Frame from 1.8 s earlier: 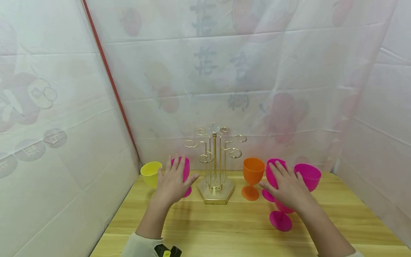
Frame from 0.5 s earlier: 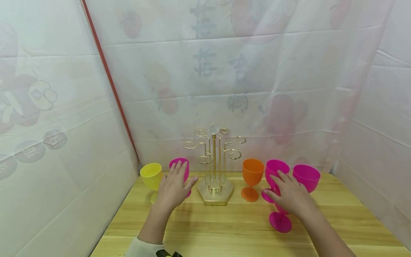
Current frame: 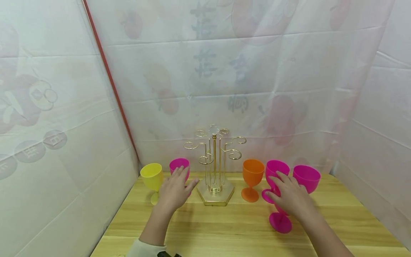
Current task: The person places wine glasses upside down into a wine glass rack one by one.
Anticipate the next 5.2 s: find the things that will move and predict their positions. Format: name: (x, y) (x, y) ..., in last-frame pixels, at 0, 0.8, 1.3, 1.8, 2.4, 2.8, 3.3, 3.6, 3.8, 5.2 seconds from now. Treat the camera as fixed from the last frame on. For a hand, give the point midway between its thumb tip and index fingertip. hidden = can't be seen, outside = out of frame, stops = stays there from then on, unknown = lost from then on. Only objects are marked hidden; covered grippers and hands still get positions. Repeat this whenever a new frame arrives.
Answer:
magenta plastic wine glass: (283, 211) (278, 210) (274, 209) (267, 207) (263, 202) (261, 198) (261, 193) (262, 192) (261, 192) (244, 197)
left hand: (196, 175) (200, 178) (203, 182) (210, 186) (215, 189) (219, 193) (220, 194) (220, 195) (221, 197) (235, 196)
right hand: (272, 188) (270, 189) (268, 191) (267, 189) (271, 183) (275, 180) (283, 177) (284, 177) (284, 177) (264, 187)

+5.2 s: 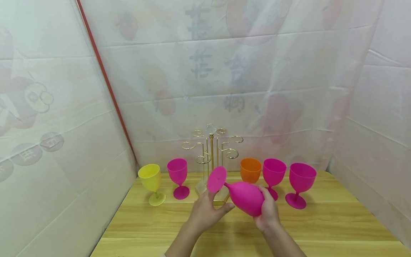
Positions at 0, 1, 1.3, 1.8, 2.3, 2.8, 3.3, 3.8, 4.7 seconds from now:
magenta plastic wine glass: (242, 196) (238, 196) (237, 196) (237, 195) (236, 195) (235, 194) (233, 193) (231, 192) (228, 186)
right hand: (261, 185) (255, 188) (254, 188) (252, 188) (251, 189) (251, 188) (252, 183) (241, 185) (233, 184)

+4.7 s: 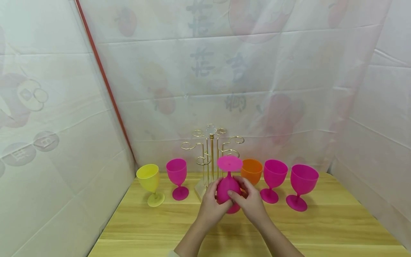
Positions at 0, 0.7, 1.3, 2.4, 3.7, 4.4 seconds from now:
magenta plastic wine glass: (229, 188) (226, 182) (226, 180) (227, 178) (230, 177) (231, 178)
left hand: (232, 189) (229, 182) (230, 180) (230, 178) (234, 178) (234, 179)
right hand: (234, 186) (230, 179) (230, 176) (232, 175) (236, 173) (236, 175)

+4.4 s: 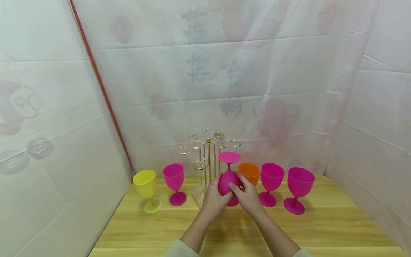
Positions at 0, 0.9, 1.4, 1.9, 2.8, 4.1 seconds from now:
left hand: (231, 183) (229, 184) (226, 186) (216, 186) (217, 183) unknown
right hand: (234, 179) (232, 179) (232, 178) (233, 178) (241, 183) unknown

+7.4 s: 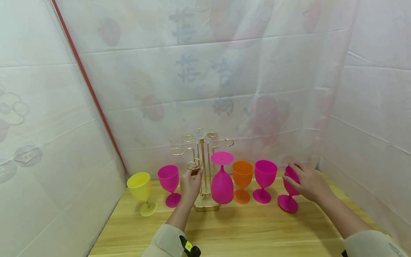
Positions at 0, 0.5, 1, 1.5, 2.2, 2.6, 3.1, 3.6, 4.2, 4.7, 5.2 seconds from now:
magenta plastic wine glass: (292, 186) (293, 188) (288, 189) (280, 189) (274, 190) (268, 190) (263, 189) (253, 192) (245, 192) (240, 194) (237, 195)
left hand: (203, 170) (203, 170) (202, 176) (203, 183) (209, 186) (211, 188) (214, 189) (221, 191) (238, 197) (245, 200) (242, 200)
right hand: (292, 174) (294, 177) (293, 177) (292, 175) (292, 175) (287, 176) (283, 175) (273, 178) (261, 183) (253, 188) (249, 189)

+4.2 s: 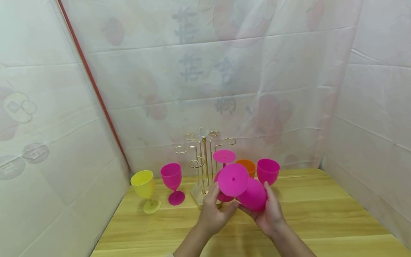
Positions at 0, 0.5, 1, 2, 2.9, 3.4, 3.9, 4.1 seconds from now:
magenta plastic wine glass: (247, 191) (243, 192) (239, 193) (227, 194) (210, 192) (202, 191) (196, 190) (194, 190)
left hand: (240, 195) (247, 198) (244, 198) (230, 195) (213, 194) (204, 192) (195, 191) (193, 189)
right hand: (263, 182) (255, 186) (251, 188) (239, 188) (215, 190) (206, 188) (200, 186) (197, 185)

